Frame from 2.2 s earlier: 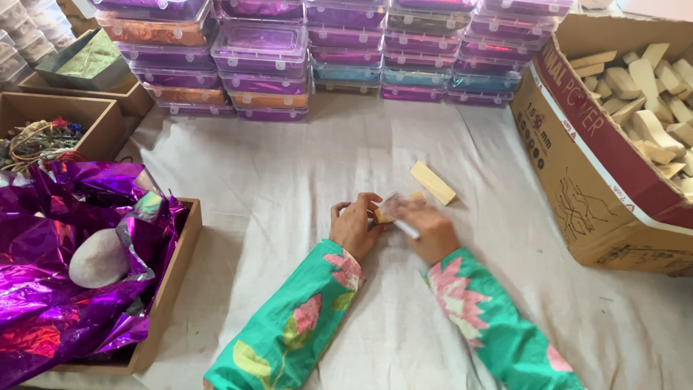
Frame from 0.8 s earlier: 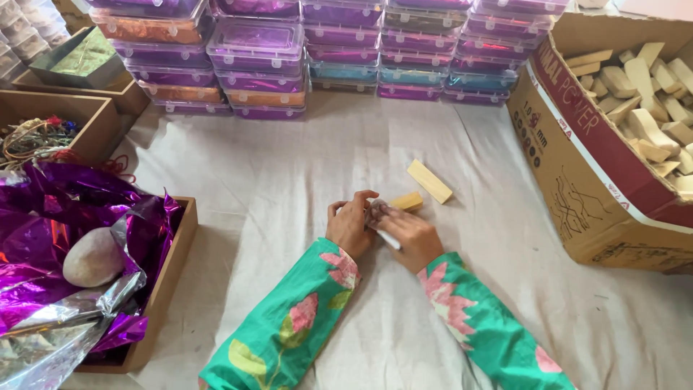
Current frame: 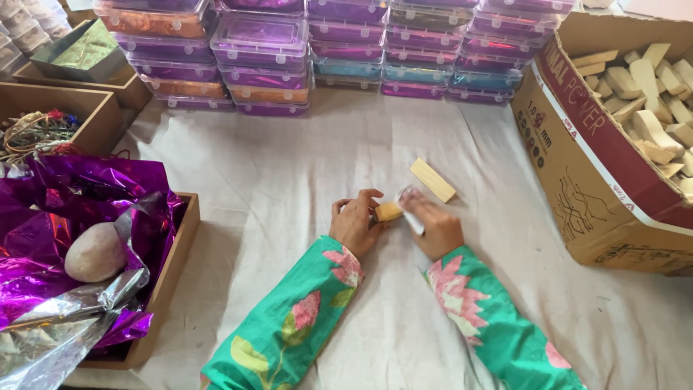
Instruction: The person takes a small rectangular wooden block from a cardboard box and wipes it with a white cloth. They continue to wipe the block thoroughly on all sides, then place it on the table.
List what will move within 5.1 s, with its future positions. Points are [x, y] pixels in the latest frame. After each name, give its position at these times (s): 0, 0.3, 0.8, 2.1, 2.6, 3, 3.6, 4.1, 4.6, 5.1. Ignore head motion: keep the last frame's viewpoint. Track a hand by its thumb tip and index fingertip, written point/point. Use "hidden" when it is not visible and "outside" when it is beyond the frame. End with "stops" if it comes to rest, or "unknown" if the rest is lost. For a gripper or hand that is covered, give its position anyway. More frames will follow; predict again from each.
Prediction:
white cloth: [412, 214] [398, 218] [396, 218] [387, 221] [431, 202] [417, 207] [391, 219] [387, 222] [388, 221] [392, 219]
left hand: [384, 224]/[378, 196] [382, 225]/[378, 194] [380, 224]/[378, 192] [383, 224]/[377, 192] [369, 215]/[379, 200] [389, 224]/[380, 208] [384, 221]/[378, 195] stops
right hand: [416, 223]/[403, 201] [404, 228]/[391, 209] [400, 228]/[391, 211] [397, 235]/[384, 217] [432, 203]/[425, 180] [421, 217]/[408, 194] [400, 232]/[383, 213] [398, 239]/[380, 216] [395, 233]/[379, 214] [398, 228]/[387, 214]

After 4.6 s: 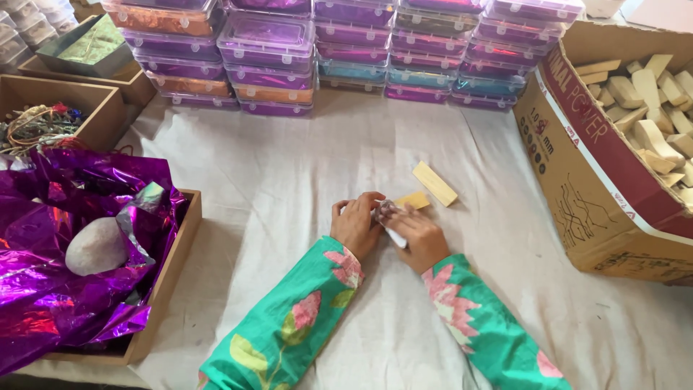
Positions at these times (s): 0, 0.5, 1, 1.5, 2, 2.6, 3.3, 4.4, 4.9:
white cloth: [391, 224] [395, 222] [402, 218] [412, 215] [418, 212] [416, 216] [405, 225] [394, 227] [402, 225]
right hand: [398, 236]/[382, 217] [400, 232]/[390, 217] [410, 224]/[395, 211] [418, 222]/[401, 203] [420, 218]/[409, 200] [420, 221]/[410, 201] [413, 233]/[394, 207] [405, 232]/[383, 211] [410, 225]/[391, 207]

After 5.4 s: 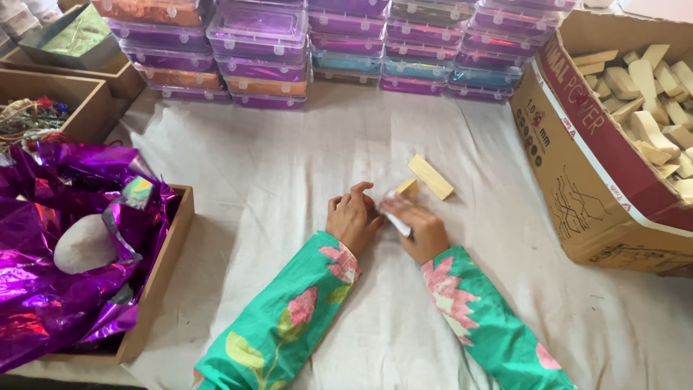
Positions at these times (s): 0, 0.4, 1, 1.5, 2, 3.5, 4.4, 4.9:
small rectangular wooden block: [400, 193] [391, 200] [391, 202] [393, 199] [388, 192] [390, 199] [386, 207] [388, 207]
white cloth: [395, 218] [415, 205] [406, 214] [412, 208] [425, 196] [414, 201] [401, 217] [405, 215]
left hand: [383, 219]/[368, 184] [375, 213]/[369, 190] [377, 215]/[369, 192] [375, 213]/[372, 196] [386, 222]/[378, 195] [385, 214]/[373, 192] [379, 218]/[369, 178] [379, 220]/[370, 178]
right hand: [401, 221]/[384, 203] [424, 215]/[408, 189] [417, 218]/[395, 198] [417, 214]/[400, 193] [426, 206]/[416, 182] [421, 210]/[406, 188] [414, 219]/[388, 199] [416, 218]/[392, 200]

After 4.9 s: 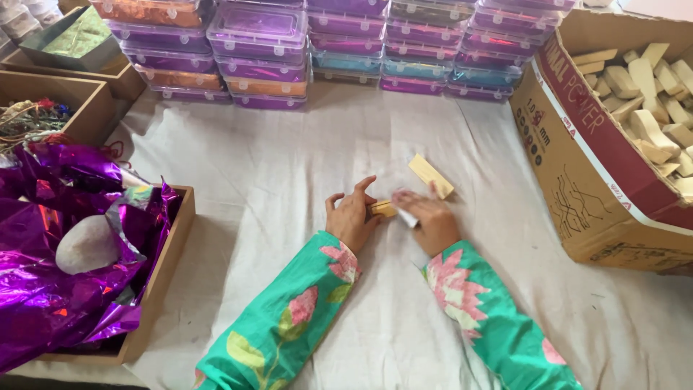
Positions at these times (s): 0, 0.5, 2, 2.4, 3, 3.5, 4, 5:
small rectangular wooden block: [389, 207] [392, 207] [391, 198] [390, 202] [389, 206] [392, 206] [397, 194] [400, 203]
white cloth: [406, 214] [411, 209] [415, 201] [410, 208] [406, 217] [408, 211] [429, 201] [458, 199]
left hand: [380, 219]/[372, 178] [381, 217]/[372, 203] [382, 217]/[374, 191] [381, 217]/[375, 191] [376, 196]/[375, 200] [397, 226]/[383, 203] [387, 219]/[383, 194] [377, 209]/[372, 181]
right hand: [417, 218]/[393, 199] [422, 214]/[402, 195] [422, 211]/[408, 182] [418, 214]/[399, 188] [416, 220]/[395, 195] [416, 219]/[398, 193] [430, 202]/[423, 185] [442, 190]/[448, 184]

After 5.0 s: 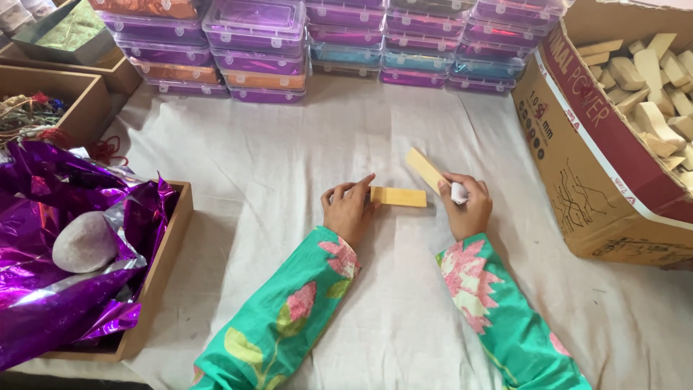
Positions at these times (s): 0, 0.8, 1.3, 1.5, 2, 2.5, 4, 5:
pale rectangular wooden block: [428, 171] [402, 184] [399, 188] [400, 189] [399, 189] [395, 185] stops
white cloth: [458, 193] [438, 198] [437, 200] [444, 204] [442, 204] [459, 197] [436, 204] [438, 205]
left hand: [376, 204]/[371, 176] [377, 202]/[370, 174] [377, 205]/[376, 180] [378, 205]/[379, 182] [377, 206]/[380, 182] [372, 201]/[364, 174] [368, 197]/[357, 174] [365, 199]/[359, 170]
right hand: [442, 184]/[447, 178] [417, 197]/[417, 183] [420, 202]/[417, 183] [423, 203]/[421, 184] [420, 210]/[420, 188] [449, 184]/[445, 173] [414, 203]/[422, 182] [417, 203]/[424, 185]

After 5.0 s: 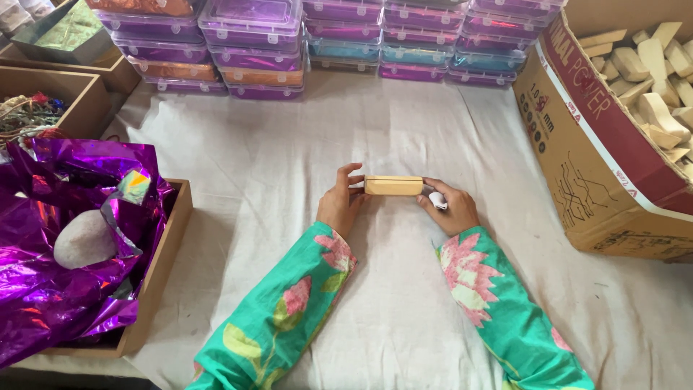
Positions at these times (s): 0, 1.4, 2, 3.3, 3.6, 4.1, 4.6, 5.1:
white cloth: [437, 200] [482, 180] [482, 180] [548, 169] [539, 189] stops
right hand: [417, 199]/[423, 180] [432, 187]/[442, 159] [443, 179]/[435, 165] [476, 175]/[510, 148] [470, 185]/[487, 160] [420, 200]/[423, 175] [417, 200]/[423, 186] [421, 195]/[426, 180]

